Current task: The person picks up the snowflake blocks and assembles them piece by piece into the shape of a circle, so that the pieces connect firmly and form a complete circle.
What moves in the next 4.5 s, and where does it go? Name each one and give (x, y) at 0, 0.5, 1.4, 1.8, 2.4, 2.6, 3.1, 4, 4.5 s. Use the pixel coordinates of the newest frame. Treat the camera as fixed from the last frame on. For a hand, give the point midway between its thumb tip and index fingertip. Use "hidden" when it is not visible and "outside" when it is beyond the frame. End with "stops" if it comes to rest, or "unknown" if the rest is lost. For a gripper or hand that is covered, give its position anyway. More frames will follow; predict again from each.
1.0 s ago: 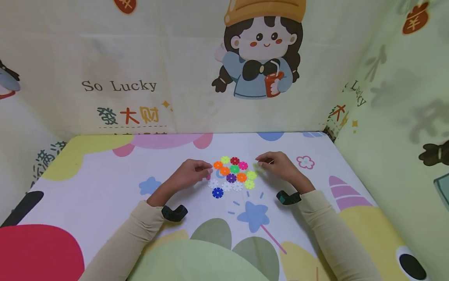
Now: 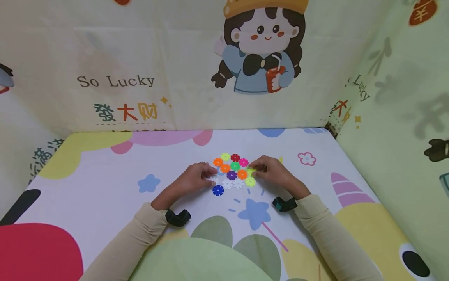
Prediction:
white snowflake block: (214, 180) (214, 180) (212, 178) (214, 179) (218, 179) (219, 180) stops
yellow snowflake block: (251, 172) (251, 172) (251, 171) (252, 172) (251, 170) (249, 171) (241, 175) (234, 182) (232, 181)
right hand: (252, 172) (251, 173) (249, 173) (253, 171) (252, 170) (251, 171) (243, 176) (238, 182) (235, 185)

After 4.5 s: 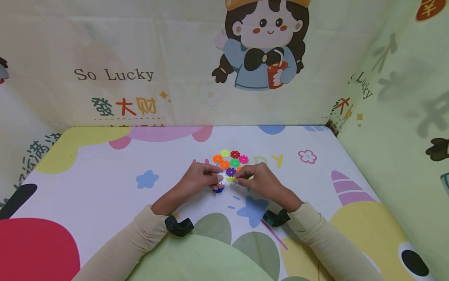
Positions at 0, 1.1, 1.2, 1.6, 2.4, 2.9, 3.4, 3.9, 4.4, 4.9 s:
white snowflake block: (222, 178) (223, 180) (223, 182) (219, 176) (216, 173) (221, 180) (223, 188) (225, 193) stops
yellow snowflake block: (232, 179) (230, 177) (230, 179) (224, 173) (219, 168) (224, 170) (228, 180) (230, 184) stops
yellow snowflake block: (249, 181) (249, 181) (249, 181) (249, 181) (248, 182) (246, 182) (244, 178) (241, 172) (236, 177) (236, 178)
left hand: (222, 176) (225, 178) (225, 181) (221, 178) (219, 171) (224, 175) (229, 184) (231, 189) stops
right hand: (235, 182) (234, 180) (234, 179) (240, 177) (248, 184) (246, 181) (244, 177) (243, 172) (239, 175) (239, 178)

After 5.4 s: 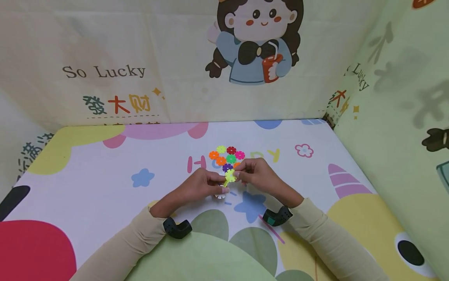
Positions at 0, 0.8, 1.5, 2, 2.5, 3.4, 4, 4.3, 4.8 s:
white snowflake block: (220, 193) (219, 187) (209, 183) (203, 182) (205, 182) (209, 189) stops
yellow snowflake block: (226, 183) (223, 179) (215, 176) (209, 176) (210, 175) (214, 180) stops
yellow snowflake block: (231, 176) (228, 172) (221, 170) (216, 171) (216, 169) (220, 175) stops
left hand: (228, 188) (226, 181) (219, 179) (216, 172) (217, 171) (219, 173) stops

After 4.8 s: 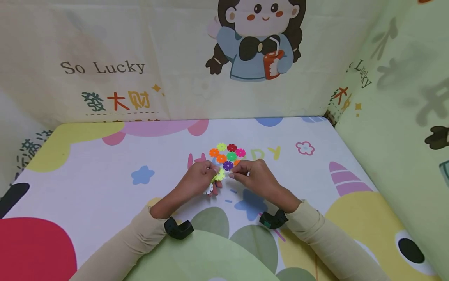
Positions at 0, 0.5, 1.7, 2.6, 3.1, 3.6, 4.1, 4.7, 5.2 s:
white snowflake block: (208, 189) (207, 191) (209, 192) (215, 193) (217, 196) (213, 199) (209, 198) (205, 193) (203, 193)
yellow snowflake block: (220, 175) (218, 177) (219, 178) (223, 178) (217, 178) (214, 181) (213, 180) (211, 176) (210, 177)
white snowflake block: (227, 173) (226, 176) (226, 176) (228, 173) (222, 171) (219, 173) hidden hidden (218, 171)
right hand: (230, 177) (229, 180) (229, 181) (231, 176) (238, 170) (241, 164) (237, 165) (238, 167) (237, 162)

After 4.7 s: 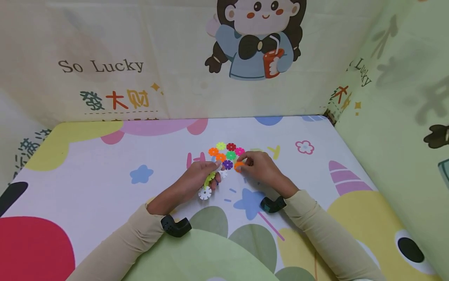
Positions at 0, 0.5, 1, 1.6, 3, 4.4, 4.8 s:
orange snowflake block: (239, 165) (235, 163) (231, 164) (227, 167) (222, 168) (218, 166) (217, 167)
right hand: (238, 166) (237, 162) (232, 162) (229, 166) stops

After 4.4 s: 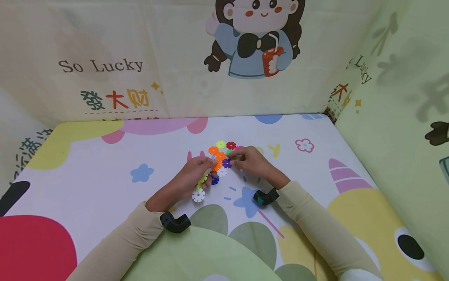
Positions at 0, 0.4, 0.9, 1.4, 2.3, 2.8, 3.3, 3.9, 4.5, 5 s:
white snowflake block: (199, 195) (201, 197) (197, 196) (196, 196) (197, 196) (198, 197) (197, 198) (195, 198) (198, 197) (207, 201)
yellow snowflake block: (204, 178) (205, 178) (202, 178) (201, 178) (201, 179) (201, 180) (201, 181) (200, 182) (199, 179) (197, 184)
white snowflake block: (209, 171) (209, 172) (207, 172) (206, 172) (206, 172) hidden hidden hidden (202, 172) (200, 174)
orange snowflake block: (217, 165) (216, 165) (214, 165) (213, 166) (212, 166) (212, 167) (212, 169) (211, 169) (209, 167) (204, 167)
purple snowflake block: (227, 163) (227, 163) (226, 163) (227, 164) (224, 161) (221, 164) (220, 166) (218, 168) (217, 164) (211, 161)
left hand: (217, 166) (216, 167) (214, 164) (214, 164) (212, 163) (212, 165) (212, 165) (210, 165) (210, 162) (207, 162)
right hand: (228, 161) (227, 163) (227, 164) (227, 165) (226, 162) (223, 166) (222, 169) (220, 171) (222, 169) (219, 174)

